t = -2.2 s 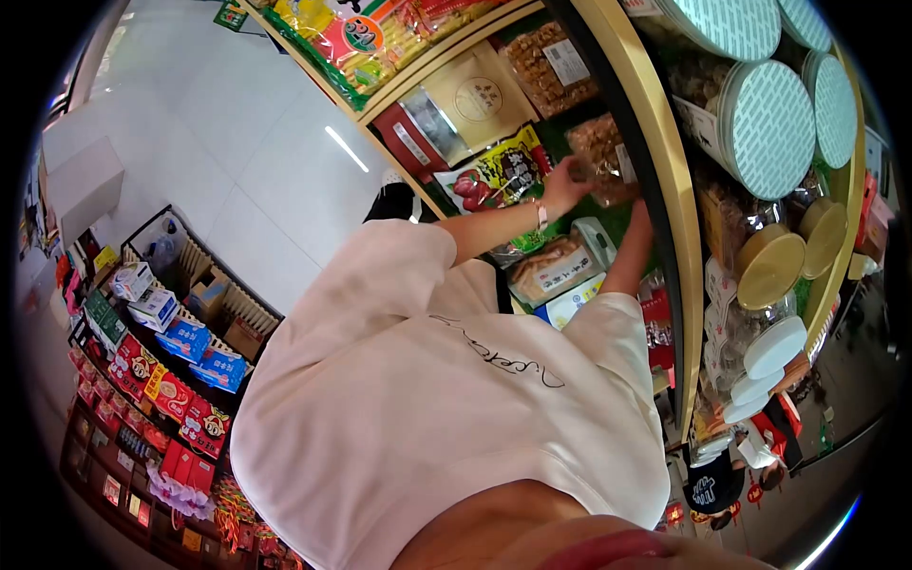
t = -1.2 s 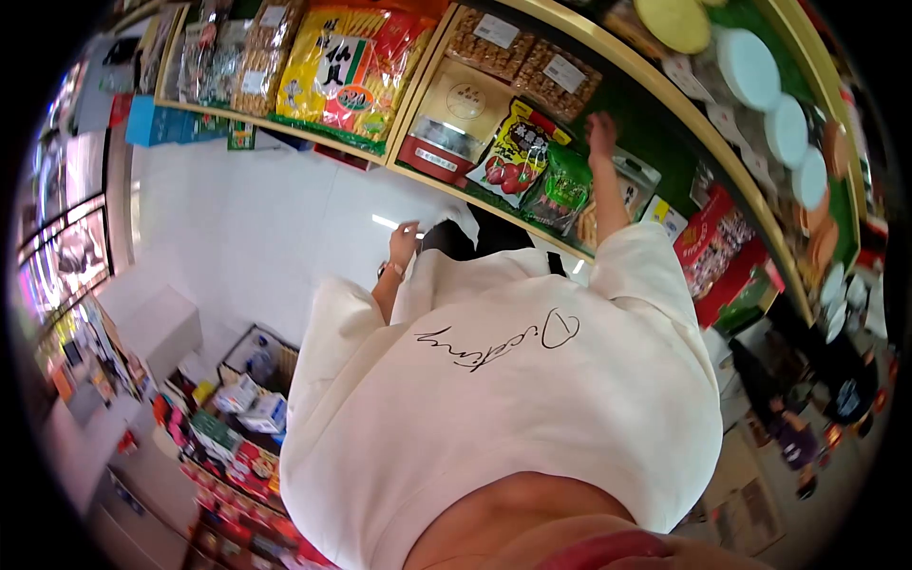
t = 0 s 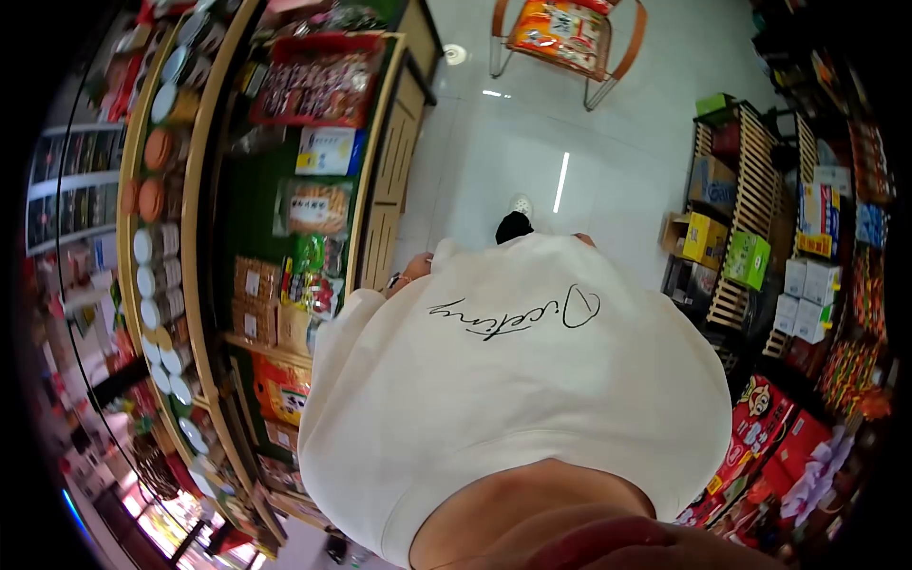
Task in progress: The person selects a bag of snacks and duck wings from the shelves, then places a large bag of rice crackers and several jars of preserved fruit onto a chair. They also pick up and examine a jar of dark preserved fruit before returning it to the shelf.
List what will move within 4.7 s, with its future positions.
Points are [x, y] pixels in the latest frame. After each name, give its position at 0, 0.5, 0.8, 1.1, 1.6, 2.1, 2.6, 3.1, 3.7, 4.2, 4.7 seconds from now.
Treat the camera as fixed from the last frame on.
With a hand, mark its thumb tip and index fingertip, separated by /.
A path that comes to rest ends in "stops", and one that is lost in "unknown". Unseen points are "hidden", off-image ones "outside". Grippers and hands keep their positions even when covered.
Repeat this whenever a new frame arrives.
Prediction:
orange and red bag of snow rice crackers: [561, 31] [561, 31] [561, 31] [561, 31] [561, 31] [561, 28] [558, 33] [562, 26] outside outside [574, 133]
left hand: [436, 265]/[433, 257] [474, 170]/[475, 167] [469, 148]/[466, 148] [482, 76]/[482, 79] [521, 18]/[521, 21] [532, 19]/[525, 19] [540, 19]/[533, 23] [539, 12]/[536, 19] outside [521, 14]/[509, 20] [653, 204]/[638, 208]
right hand: [563, 234]/[564, 234] [614, 192]/[611, 193] [604, 186]/[601, 191] [623, 113]/[622, 119] [587, 38]/[585, 41] [596, 41]/[601, 43] [591, 41]/[597, 51] [594, 26]/[592, 37] outside outside [618, 50]/[598, 55]

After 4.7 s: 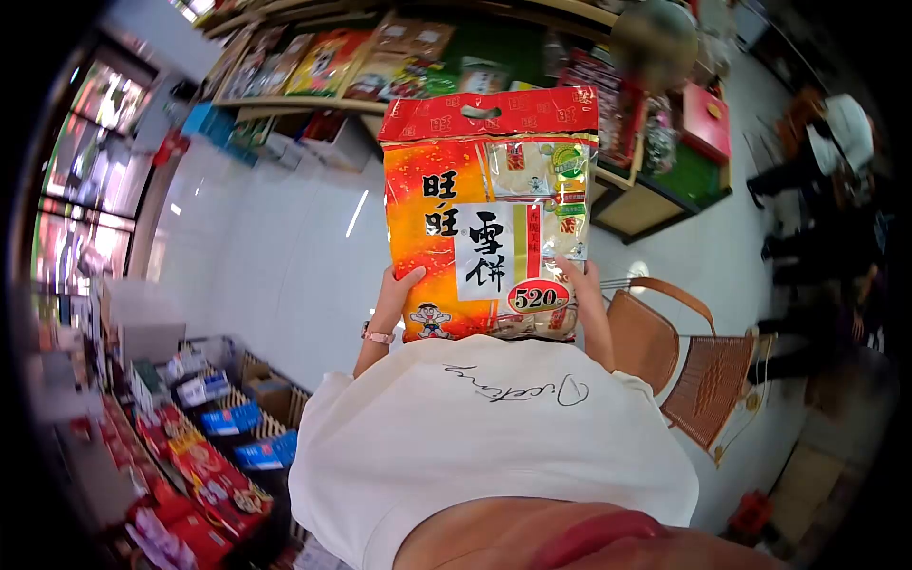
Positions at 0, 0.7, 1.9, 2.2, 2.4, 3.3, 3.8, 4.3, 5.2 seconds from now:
orange and red bag of snow rice crackers: [489, 221] [325, 199] [222, 112] [227, 96] [236, 83] [266, 46] [241, 48] [245, 28] [322, 14]
yellow and orange bag of senbei rice crackers: [328, 63] [328, 63] [328, 63] [328, 63] [328, 63] [338, 50] [337, 53] [293, 46] [288, 51]
left hand: [421, 268]/[422, 263] [321, 262]/[322, 260] [216, 160]/[221, 160] [219, 142]/[222, 140] [224, 127]/[228, 125] [237, 81]/[241, 86] [218, 82]/[223, 85] [229, 62]/[236, 65] [320, 25]/[324, 28]
right hand: [562, 258]/[561, 253] [389, 179]/[395, 180] [254, 101]/[261, 104] [258, 92]/[267, 94] [270, 80]/[281, 83] [346, 13]/[352, 7] [347, 19]/[351, 19] [290, 39]/[289, 36] [287, 47]/[286, 43]

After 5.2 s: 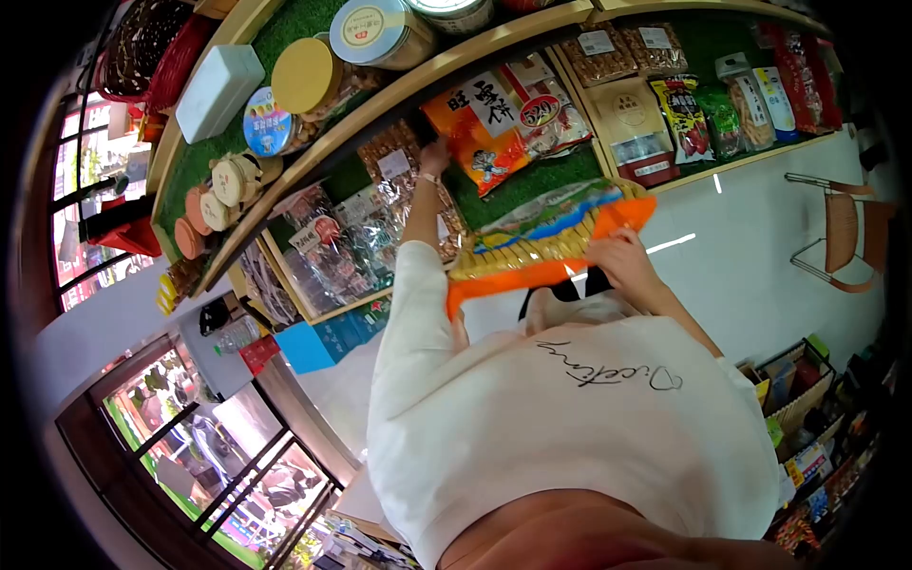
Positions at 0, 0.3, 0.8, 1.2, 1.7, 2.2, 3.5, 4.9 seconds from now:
orange and red bag of snow rice crackers: [502, 117] [476, 102] hidden hidden hidden hidden hidden hidden
yellow and orange bag of senbei rice crackers: [549, 245] [506, 169] [512, 153] [508, 146] stops
yellow-lidded jar of preserved fruit: hidden hidden hidden hidden hidden hidden [180, 276] [172, 335]
left hand: [443, 133]/[443, 131] [390, 226]/[397, 217] [522, 350]/[523, 350] [467, 281]/[474, 280] [536, 273]/[535, 275] [543, 288]/[543, 286] [448, 396]/[452, 389] [199, 332]/[180, 318]
right hand: [604, 260]/[592, 254] [556, 132]/[539, 113] [564, 182]/[557, 168] [586, 191]/[583, 183] [600, 212]/[596, 204] [603, 212]/[598, 204] [509, 300]/[511, 292] [174, 355]/[153, 351]

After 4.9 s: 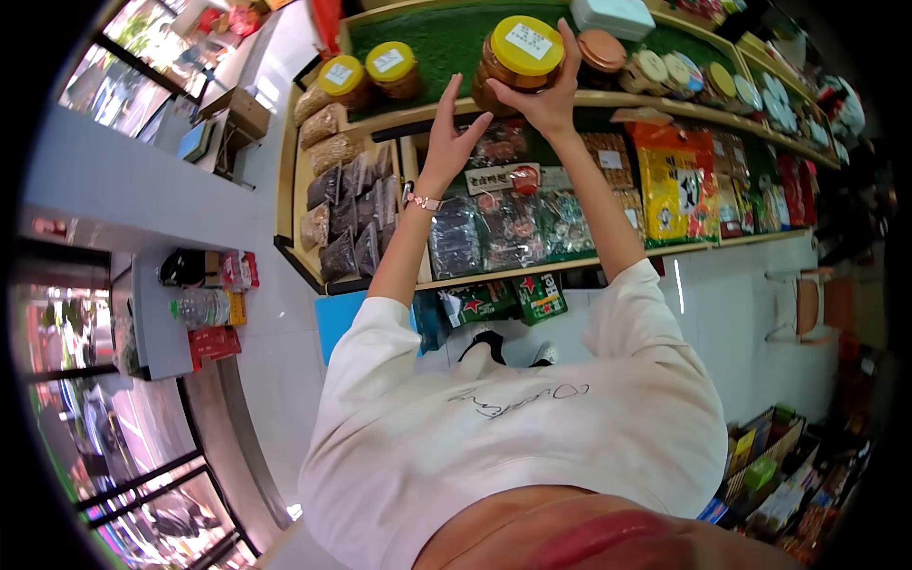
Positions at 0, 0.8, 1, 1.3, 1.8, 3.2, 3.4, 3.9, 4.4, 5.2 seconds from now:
yellow-lidded jar of preserved fruit: [519, 64] [729, 332] [750, 372] [763, 422] [780, 417] [844, 339] [842, 330] [856, 300] [855, 296] [831, 292]
left hand: [488, 120]/[462, 80] [741, 372]/[742, 333] [760, 398]/[762, 376] [773, 432]/[774, 421] [797, 402]/[789, 414] [852, 333]/[848, 336] [849, 325]/[845, 329] [862, 295]/[858, 296] [863, 296]/[863, 291] [836, 293]/[839, 293]
right hand: [495, 81]/[559, 27] [767, 355]/[759, 320] [766, 411]/[762, 381] [765, 451]/[767, 432] [792, 434]/[788, 417] [853, 348]/[850, 339] [852, 338]/[848, 329] [862, 301]/[858, 301] [857, 295]/[854, 297] [834, 296]/[831, 301]

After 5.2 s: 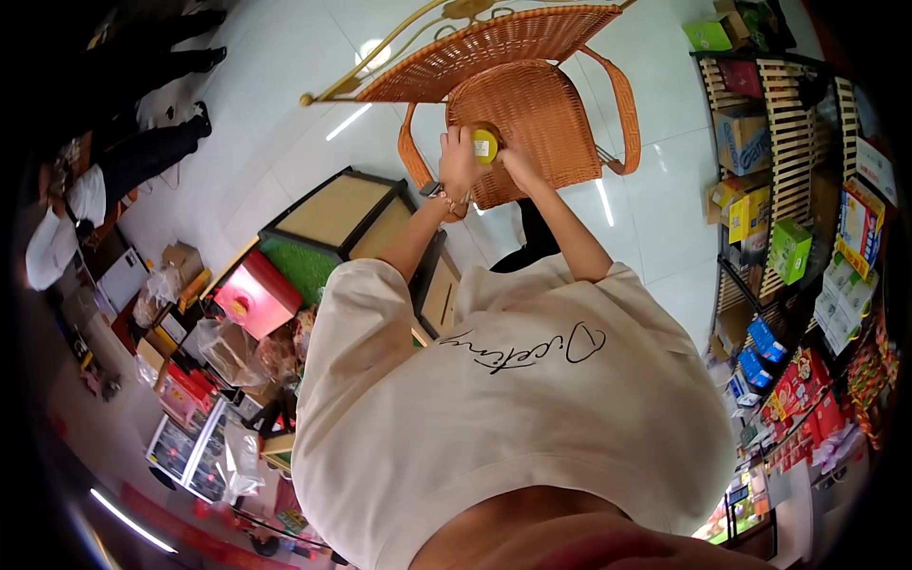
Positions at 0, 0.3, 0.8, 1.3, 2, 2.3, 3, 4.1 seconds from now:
yellow-lidded jar of preserved fruit: [482, 147] [480, 121] [480, 118] [475, 118] [475, 118] [475, 118] hidden hidden
left hand: [487, 164]/[474, 130] [483, 130]/[473, 99] [484, 126]/[476, 96] [469, 145]/[461, 134] [505, 362]/[505, 353] [592, 363]/[593, 357] [626, 414]/[626, 406] [639, 451]/[638, 447]
right hand: [497, 155]/[507, 124] [496, 114]/[507, 105] [497, 113]/[497, 107] [537, 126]/[532, 122] [522, 218]/[523, 215] [525, 277]/[532, 272] [534, 395]/[534, 389] outside

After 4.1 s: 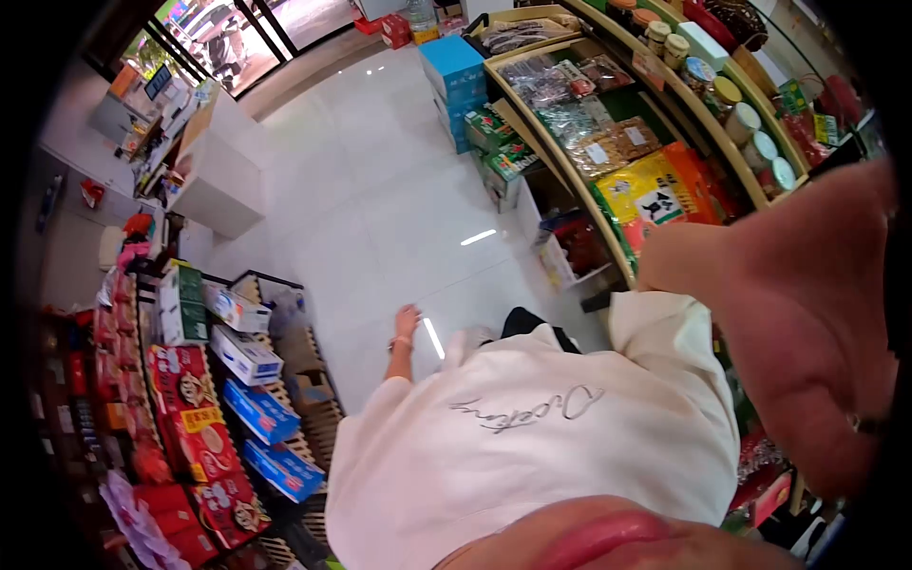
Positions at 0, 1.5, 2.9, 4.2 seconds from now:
yellow-lidded jar of preserved fruit: hidden outside outside [505, 385]
left hand: [414, 306]/[417, 306] [451, 88]/[454, 91] [491, 20]/[521, 4] [471, 340]/[505, 385]

